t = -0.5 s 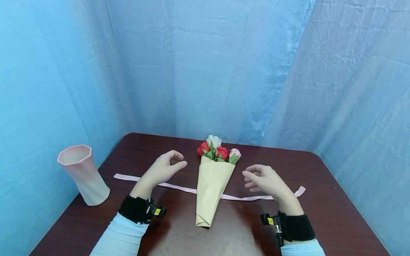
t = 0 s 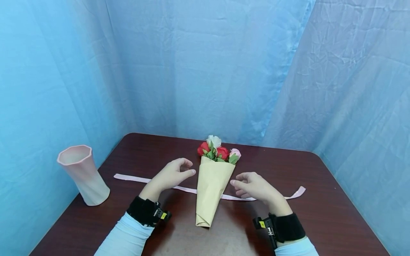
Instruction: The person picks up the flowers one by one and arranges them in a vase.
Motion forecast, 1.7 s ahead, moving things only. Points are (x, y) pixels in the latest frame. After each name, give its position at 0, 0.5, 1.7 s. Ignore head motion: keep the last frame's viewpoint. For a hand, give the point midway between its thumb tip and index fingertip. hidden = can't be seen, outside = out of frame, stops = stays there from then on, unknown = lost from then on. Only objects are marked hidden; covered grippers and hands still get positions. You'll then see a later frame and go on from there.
left hand: (195, 168) (199, 171) (204, 167)
right hand: (234, 180) (226, 185) (222, 188)

